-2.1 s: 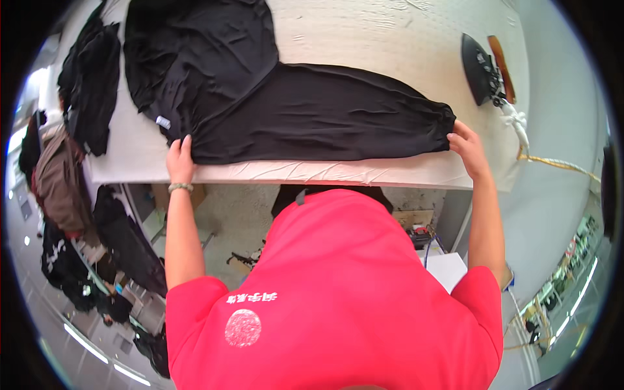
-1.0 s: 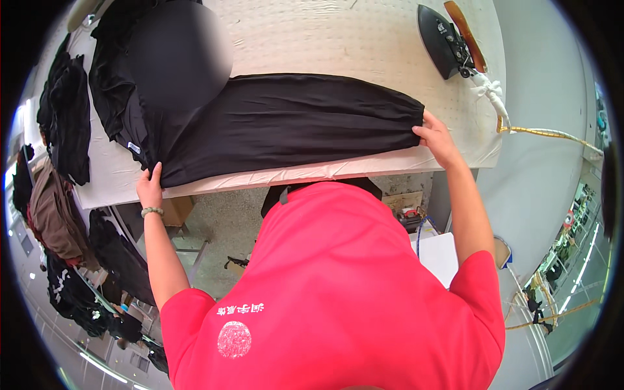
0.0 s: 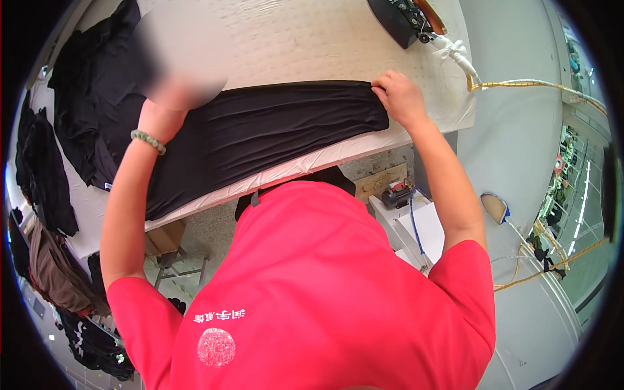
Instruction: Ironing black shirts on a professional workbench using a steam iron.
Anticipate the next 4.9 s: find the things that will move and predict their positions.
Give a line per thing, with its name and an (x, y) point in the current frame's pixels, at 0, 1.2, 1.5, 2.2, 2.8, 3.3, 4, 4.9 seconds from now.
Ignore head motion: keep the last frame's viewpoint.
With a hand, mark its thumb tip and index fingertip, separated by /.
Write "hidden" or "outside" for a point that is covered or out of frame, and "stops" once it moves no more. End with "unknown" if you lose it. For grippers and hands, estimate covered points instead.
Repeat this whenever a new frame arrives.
black long-sleeved blouse: (190, 132) (199, 123) (188, 123) (202, 135) (204, 139) (206, 132) (162, 144) (158, 150)
steam iron with wooden handle: (405, 18) (405, 18) (405, 18) (353, 27) (351, 44) (315, 49) (227, 73) (182, 188)
left hand: (192, 98)/(190, 91) (188, 87)/(181, 91) (318, 99)/(325, 81) (377, 92)/(380, 69) (386, 91)/(388, 73) (174, 94)/(169, 90) (127, 178)/(116, 176) (144, 204)/(142, 205)
right hand: (378, 87)/(379, 85) (384, 62)/(386, 60) (381, 62)/(384, 60) (362, 14)/outside (367, 36)/(345, 22) (322, 40)/(314, 25) (228, 61)/(235, 43) (192, 200)/(183, 187)

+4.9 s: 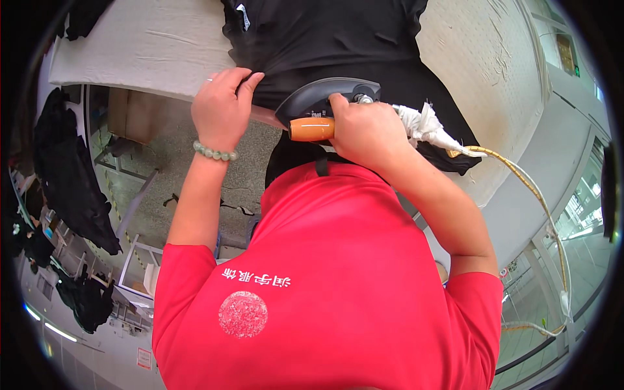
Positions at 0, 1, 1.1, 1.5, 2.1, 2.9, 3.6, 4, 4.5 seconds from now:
black long-sleeved blouse: (331, 49) (329, 31) (320, 44) (343, 49) (365, 68) (348, 69) (346, 47) (364, 52) (358, 52)
steam iron with wooden handle: (327, 107) (330, 83) (372, 77) (347, 128) (498, 143) (497, 142) (497, 142) (497, 142) (469, 130)
left hand: (259, 77)/(248, 74) (234, 87)/(226, 61) (229, 86)/(217, 58) (215, 77)/(203, 44) (223, 57)/(219, 27) outside outside outside outside
right hand: (333, 129)/(342, 111) (344, 97)/(350, 79) (388, 86)/(398, 76) (375, 147)/(372, 131) (505, 139)/(511, 139) (478, 163)/(472, 163) (478, 176)/(471, 179) (504, 155)/(515, 156) (470, 136)/(479, 127)

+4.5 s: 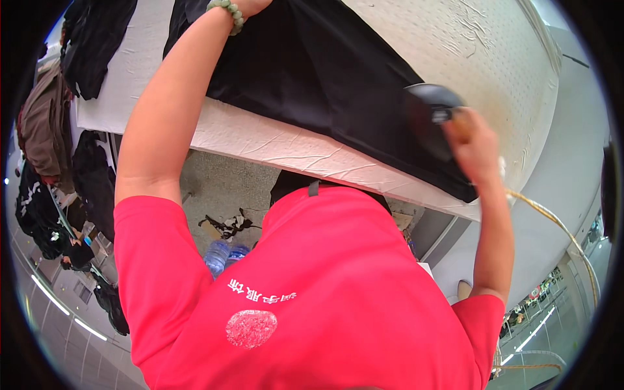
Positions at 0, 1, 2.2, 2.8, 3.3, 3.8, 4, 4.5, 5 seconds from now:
black long-sleeved blouse: (307, 68) (279, 67) (409, 20) (330, 25) (331, 26) (333, 16) (331, 23) (215, 20) (269, 13)
steam iron with wooden handle: (441, 119) (504, 145) hidden (503, 146) stops
left hand: outside (224, 147)/(213, 124) unknown
right hand: (445, 126)/(457, 112) (505, 134)/(508, 140) (440, 181)/(457, 165) (427, 137)/(454, 138) (464, 133)/(476, 126) (461, 121)/(463, 120) (456, 122)/(459, 122) unknown

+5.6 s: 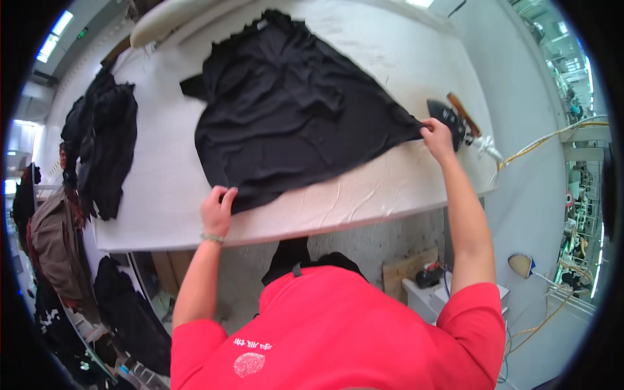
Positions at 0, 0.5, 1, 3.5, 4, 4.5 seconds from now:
black long-sleeved blouse: (288, 112) (300, 65) (309, 33) (336, 62) (315, 78) outside
left hand: (227, 184)/(224, 189) (63, 138)/(64, 133) unknown
right hand: (429, 127)/(427, 123) (550, 95)/(546, 81) (572, 85)/(566, 65) (540, 123)/(533, 109) (502, 23)/(500, 21) (494, 6)/outside

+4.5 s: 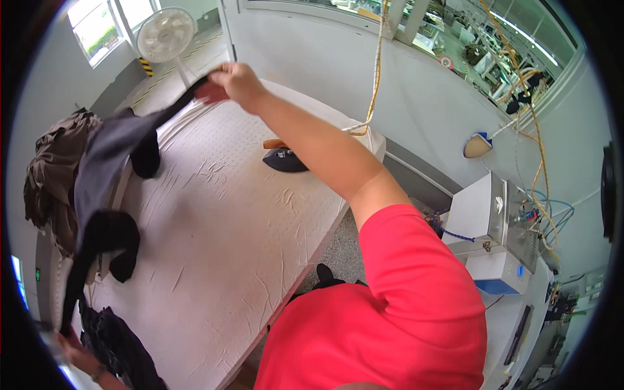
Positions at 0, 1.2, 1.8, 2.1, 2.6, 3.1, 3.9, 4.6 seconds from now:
black long-sleeved blouse: (102, 180) (205, 221) (206, 225) (199, 226) (215, 249) (214, 245) (213, 240) (212, 238)
left hand: (66, 333)/(55, 329) (197, 324)/(190, 309) (190, 309)/(190, 322) (183, 325)/(192, 333) (193, 349)/(200, 354) (202, 334)/(198, 340) (157, 224)/(150, 221) (151, 219)/(145, 218)
right hand: (211, 75)/(203, 77) (288, 196)/(293, 195) (286, 180)/(302, 181) (282, 177)/(296, 182) (311, 180)/(320, 184) (315, 192)/(322, 186) (182, 178)/(183, 169) (180, 178)/(181, 165)

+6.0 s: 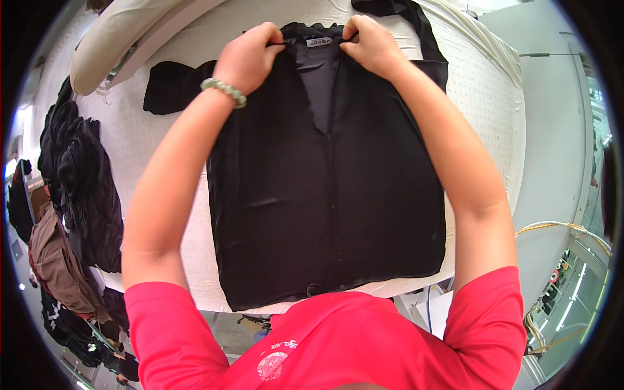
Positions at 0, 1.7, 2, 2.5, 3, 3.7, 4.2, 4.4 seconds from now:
black long-sleeved blouse: (327, 166) (247, 289) (322, 251) (334, 232) (348, 225) (342, 254) (311, 235) (309, 232)
left hand: (277, 50)/(276, 40) (183, 249)/(168, 236) (208, 254)/(195, 252) (220, 280)/(217, 282) (332, 277)/(336, 274) (313, 295)/(311, 289) (211, 278)/(207, 279) (218, 269)/(211, 271)
right hand: (345, 45)/(346, 34) (448, 236)/(458, 224) (447, 237)/(452, 232) (439, 249)/(436, 248) (435, 254)/(433, 258) (430, 254)/(438, 245) (321, 263)/(327, 248) (319, 264)/(325, 248)

